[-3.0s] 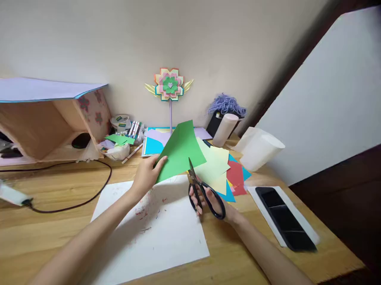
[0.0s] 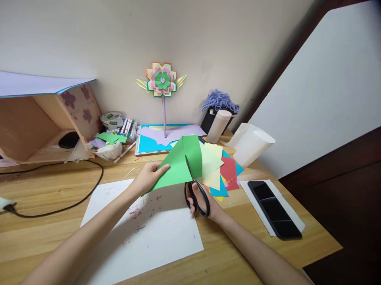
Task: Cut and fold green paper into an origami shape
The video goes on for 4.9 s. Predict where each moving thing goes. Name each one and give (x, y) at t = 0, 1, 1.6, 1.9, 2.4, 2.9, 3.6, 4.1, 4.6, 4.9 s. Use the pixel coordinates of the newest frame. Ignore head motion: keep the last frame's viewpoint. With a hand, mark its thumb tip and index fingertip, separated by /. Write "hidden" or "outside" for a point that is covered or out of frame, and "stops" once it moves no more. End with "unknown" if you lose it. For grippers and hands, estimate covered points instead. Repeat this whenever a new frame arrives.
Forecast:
green paper sheet: (177, 165) (174, 175) (174, 177) (176, 178) (173, 183) (168, 198) (167, 204) stops
black scissors: (195, 188) (192, 187) (193, 187) (193, 187) (192, 188) (187, 194) (187, 193) stops
left hand: (172, 166)/(168, 176) (170, 166)/(163, 176) (172, 167)/(163, 177) (173, 168)/(164, 178) (173, 166)/(168, 175) (172, 167)/(165, 178) (175, 169)/(172, 180) (175, 168)/(173, 181) (178, 171)/(173, 184) (178, 171)/(172, 184)
right hand: (193, 182)/(188, 193) (189, 186)/(189, 199) (190, 185)/(187, 198) (189, 185)/(187, 197) (187, 188)/(186, 195) (186, 190)/(183, 207) (185, 191)/(181, 203) (183, 192)/(181, 201) unknown

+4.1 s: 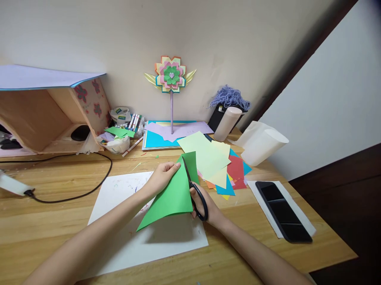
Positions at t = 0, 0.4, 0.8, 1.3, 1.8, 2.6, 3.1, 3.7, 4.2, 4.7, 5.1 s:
green paper sheet: (171, 198) (172, 200) (172, 200) (155, 193) (156, 193) (155, 192) (157, 192) (159, 179) (160, 187) stops
black scissors: (193, 187) (193, 187) (194, 186) (211, 166) (215, 163) (215, 165) (219, 169) stops
green paper strip: hidden hidden hidden (190, 181) (192, 172) (177, 156) stops
left hand: (183, 164)/(179, 176) (185, 166)/(179, 179) (185, 167)/(178, 179) (163, 159)/(158, 158) (183, 159)/(177, 160) (156, 175)/(154, 173) (159, 184)/(160, 176) (165, 200)/(168, 196) (160, 212)/(166, 192) (160, 203)/(167, 192) (147, 172)/(148, 176)

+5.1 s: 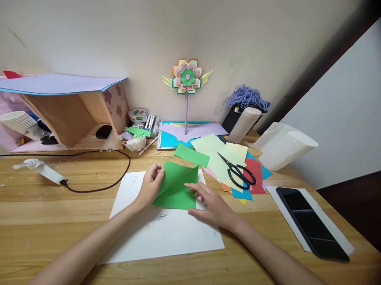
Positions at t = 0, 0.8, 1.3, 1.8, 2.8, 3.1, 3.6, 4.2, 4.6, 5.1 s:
green paper sheet: (176, 186) (180, 186) (188, 204) (183, 187) (185, 189) (192, 191) (194, 195) (195, 196) (195, 197) (197, 193)
left hand: (165, 170)/(165, 173) (166, 178)/(163, 170) (185, 191)/(182, 180) (188, 184)/(189, 178) (191, 188)/(192, 185) (193, 186)/(198, 187) (196, 186)/(190, 193) (193, 183)/(181, 191) (193, 184)/(182, 192) (194, 178)/(182, 186)
right hand: (191, 210)/(186, 187) (197, 200)/(189, 202) (208, 206)/(203, 213) (206, 187)/(204, 190) (202, 197)/(201, 202) (202, 189)/(208, 192) (199, 192)/(210, 198) (201, 190)/(207, 192) (201, 189)/(207, 193) (219, 184)/(220, 179)

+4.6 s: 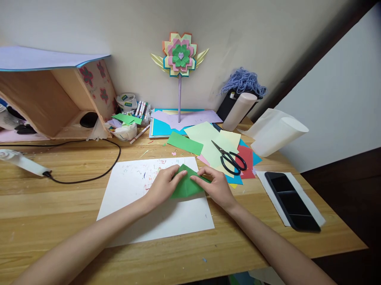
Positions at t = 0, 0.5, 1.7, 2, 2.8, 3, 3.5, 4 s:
green paper sheet: (187, 184) (189, 180) (235, 200) stops
left hand: (185, 171)/(174, 179) (186, 165)/(173, 174) (234, 183)/(221, 187) stops
right hand: (193, 176)/(199, 180) (210, 170)/(212, 166) (305, 207)/(316, 209) (300, 209)/(318, 212) (304, 184)/(291, 174) (288, 181)/(276, 171) (323, 192)/(298, 184) (321, 192)/(292, 184)

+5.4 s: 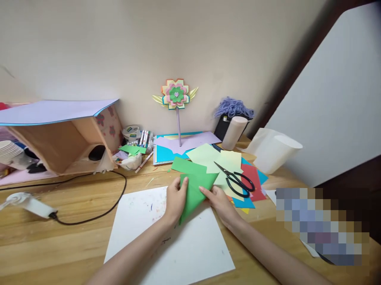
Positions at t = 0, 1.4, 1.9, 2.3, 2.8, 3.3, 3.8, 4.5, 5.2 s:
green paper sheet: (195, 188) (200, 198) (202, 198) (202, 198) (203, 199) (206, 202) (202, 196) (206, 189) (200, 181)
left hand: (187, 179)/(187, 187) (191, 185)/(186, 196) (191, 185)/(184, 195) (191, 185)/(183, 195) (192, 185)/(184, 196) (194, 187)/(189, 199) (190, 183)/(187, 197) (195, 187)/(193, 198) (191, 181)/(189, 190)
right hand: (199, 186)/(195, 182) (207, 190)/(205, 188) (213, 182)/(213, 184) (218, 178)/(222, 180) (220, 176)/(224, 180) (224, 173)/(228, 183) (208, 194)/(204, 195) (210, 191)/(206, 195) (209, 199)/(210, 207)

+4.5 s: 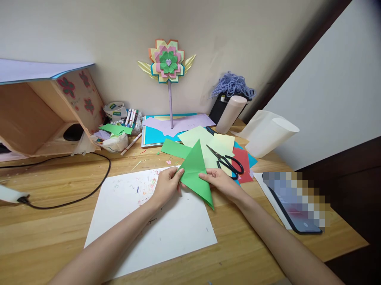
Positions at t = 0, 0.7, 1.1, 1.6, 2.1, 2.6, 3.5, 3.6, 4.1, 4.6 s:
green paper sheet: (195, 172) (190, 164) (188, 163) (186, 161) (188, 165) (185, 164) (189, 175) (189, 175) (189, 173) (197, 150)
left hand: (185, 170)/(182, 181) (180, 164)/(178, 173) (177, 162)/(176, 171) (176, 161)/(174, 171) (177, 162)/(176, 171) (174, 161)/(172, 169) (199, 187)/(196, 182) (199, 187)/(195, 185) (194, 189)/(193, 189) (166, 155)/(183, 168)
right hand: (200, 174)/(195, 177) (198, 182)/(198, 189) (198, 187)/(207, 191) (200, 192)/(208, 192) (202, 205)/(214, 188) (202, 190)/(200, 187) (198, 173)/(202, 183) (201, 168)/(205, 178) (214, 159)/(213, 168) (210, 162)/(214, 167)

